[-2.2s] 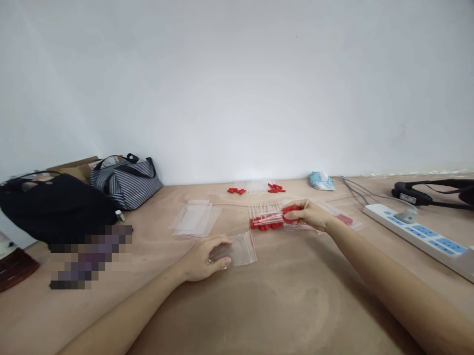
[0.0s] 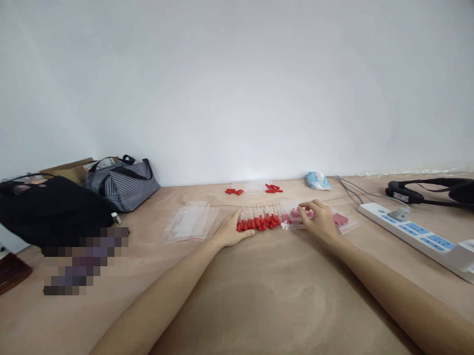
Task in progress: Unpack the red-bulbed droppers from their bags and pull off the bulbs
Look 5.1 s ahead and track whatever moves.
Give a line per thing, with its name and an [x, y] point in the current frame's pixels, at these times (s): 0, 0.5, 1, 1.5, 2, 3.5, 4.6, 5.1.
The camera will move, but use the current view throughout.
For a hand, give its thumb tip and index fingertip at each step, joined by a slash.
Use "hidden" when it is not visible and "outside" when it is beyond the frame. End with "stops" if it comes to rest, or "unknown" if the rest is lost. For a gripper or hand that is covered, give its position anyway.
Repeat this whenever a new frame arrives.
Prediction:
clear zip bag: [301, 214] [300, 215] [308, 203] [252, 249] [235, 263] [233, 272] stops
bunch of red-bulbed droppers: [298, 213] [299, 213] [311, 202] [262, 246] [239, 264] [240, 271] stops
left hand: [255, 233]/[244, 210] [251, 236]/[239, 211] [243, 231]/[245, 217] [227, 227]/[229, 215] [249, 282]/[248, 238] [246, 253]/[254, 255] [247, 255]/[253, 260] [246, 257]/[251, 263]
right hand: [299, 209]/[298, 209] [303, 220]/[299, 219] [326, 193]/[326, 193] [268, 228]/[272, 235] [260, 256]/[259, 251] [259, 264]/[255, 264] [259, 266]/[262, 272] [260, 269]/[262, 275]

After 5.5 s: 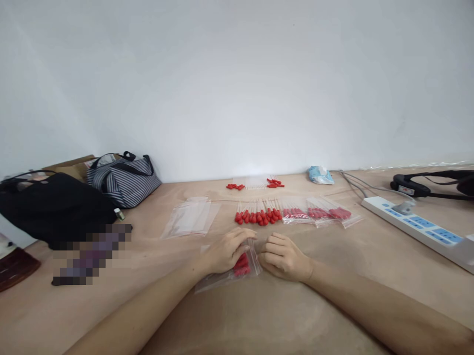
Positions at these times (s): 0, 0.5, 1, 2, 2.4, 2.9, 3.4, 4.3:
clear zip bag: [233, 266] [234, 267] [235, 268] [235, 269] [235, 269] [235, 269] [235, 268] [238, 258]
bunch of red-bulbed droppers: [238, 265] [238, 267] [239, 267] [240, 268] [240, 268] [241, 269] [241, 268] [245, 257]
left hand: [246, 246]/[257, 243] [250, 248]/[255, 252] [248, 248]/[255, 251] [251, 249]/[255, 256] [251, 250]/[255, 257] [252, 251]/[257, 254] [252, 251]/[252, 258] [252, 241]/[255, 249]
right hand: [260, 259]/[263, 264] [261, 264]/[261, 268] [260, 257]/[260, 260] [260, 259]/[265, 264] [261, 258]/[264, 263] [262, 259]/[261, 262] [260, 259]/[256, 260] [262, 251]/[260, 253]

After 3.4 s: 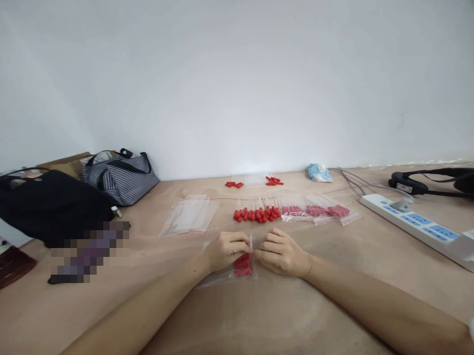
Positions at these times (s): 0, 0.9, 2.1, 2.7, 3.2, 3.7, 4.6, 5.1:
clear zip bag: [233, 265] [236, 256] [238, 254] [241, 251] [240, 250] [241, 250] [241, 248] [243, 247]
bunch of red-bulbed droppers: [239, 265] [243, 255] [248, 251] [247, 250] [249, 250] [250, 250] [253, 247] [268, 243]
left hand: [250, 248]/[251, 256] [251, 239]/[253, 246] [246, 247]/[253, 233] [237, 265]/[244, 235] stops
right hand: [258, 256]/[255, 257] [261, 248]/[258, 251] [267, 250]/[267, 256] [259, 253]/[251, 238] [258, 259]/[254, 246] [258, 260]/[255, 248] [258, 257]/[260, 247] [268, 254]/[273, 245]

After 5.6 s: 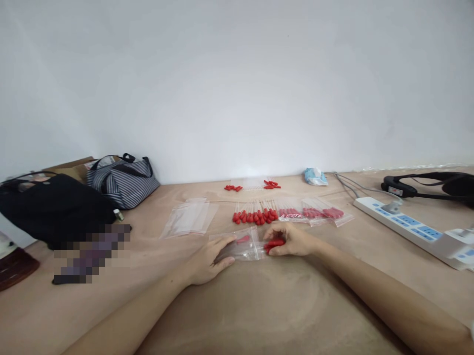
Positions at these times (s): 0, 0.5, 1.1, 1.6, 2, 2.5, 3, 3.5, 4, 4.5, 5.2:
clear zip bag: [240, 246] [237, 245] [235, 244] [234, 243] [235, 244] [237, 251] [237, 250] [236, 251] [227, 254] [185, 221] [177, 229]
bunch of red-bulbed droppers: [270, 246] [281, 230] [267, 201] [247, 209] [252, 213] hidden hidden hidden hidden hidden hidden
red-bulbed dropper: [238, 241] [238, 241] [238, 241] [238, 241] [238, 241] [238, 241] [250, 245] [281, 200] [264, 209] hidden hidden
left hand: [233, 259]/[239, 239] [230, 261]/[238, 240] [230, 257]/[241, 247] [229, 258]/[241, 248] [230, 258]/[241, 246] [232, 264]/[242, 240] [233, 264]/[243, 243] [226, 241]/[225, 241] [219, 243]/[221, 239] [173, 222]/[176, 218] [259, 221]/[259, 210]
right hand: [270, 258]/[266, 244] [283, 240]/[280, 232] [266, 203]/[263, 198] [242, 211]/[246, 209] [254, 206]/[257, 207] [255, 244]/[252, 244] [257, 246]/[260, 245] [281, 202]/[284, 202] [264, 208]/[264, 213] [257, 204]/[259, 207] [267, 216]/[265, 211]

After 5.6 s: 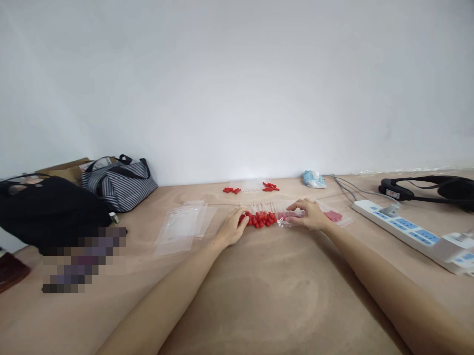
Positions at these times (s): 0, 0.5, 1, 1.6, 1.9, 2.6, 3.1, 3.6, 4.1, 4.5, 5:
clear zip bag: [292, 215] [292, 216] [291, 216] [278, 193] [240, 251] [235, 267] [236, 273] [237, 272] [235, 271] [233, 278] [240, 264]
bunch of red-bulbed droppers: [289, 214] [286, 217] [285, 217] [283, 193] [244, 248] [241, 265] [243, 270] [244, 268] [242, 265] [242, 271] [244, 261]
left hand: [247, 219]/[251, 213] [250, 226]/[248, 210] [237, 240]/[241, 225] [232, 234]/[231, 216] [223, 242]/[224, 224] [241, 252]/[248, 243] [253, 249]/[258, 256] [252, 248]/[252, 256] [249, 246]/[249, 253] [252, 254]/[247, 260] [240, 258]/[246, 242]
right hand: [288, 219]/[289, 212] [290, 219]/[291, 221] [287, 219]/[289, 220] [293, 189]/[290, 196] [247, 240]/[244, 246] [259, 257]/[259, 241] [259, 255]/[261, 238] [258, 254]/[258, 251] [257, 253]/[252, 255] [257, 258]/[259, 263] [267, 257]/[262, 260]

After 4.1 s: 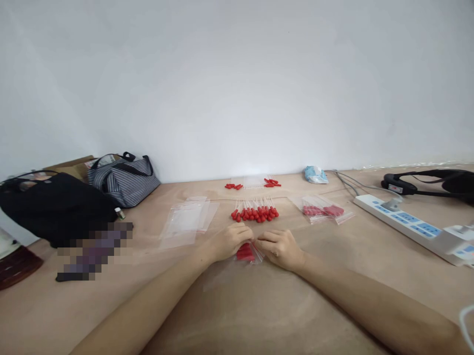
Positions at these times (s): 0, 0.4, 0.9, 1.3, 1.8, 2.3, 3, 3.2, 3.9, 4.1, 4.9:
clear zip bag: [237, 260] [234, 266] [242, 253] [243, 254] [243, 252] stops
bunch of red-bulbed droppers: [244, 253] [243, 259] [246, 250] [247, 251] [247, 247] [247, 246] [247, 247] [251, 245] [261, 239] [266, 240] [268, 242]
left hand: [251, 239]/[250, 246] [254, 247]/[248, 253] [242, 250]/[248, 235] [235, 260]/[244, 241] [233, 255]/[243, 242] [234, 253]/[240, 239] [235, 254]/[241, 242] stops
right hand: [259, 246]/[254, 248] [258, 251]/[260, 256] [268, 249]/[264, 252] [257, 245]/[253, 245] [256, 244]/[246, 239] [256, 267]/[250, 240] [257, 261]/[252, 242] [258, 255]/[256, 238] [262, 250]/[264, 238] [266, 246]/[268, 236] [270, 251]/[266, 243]

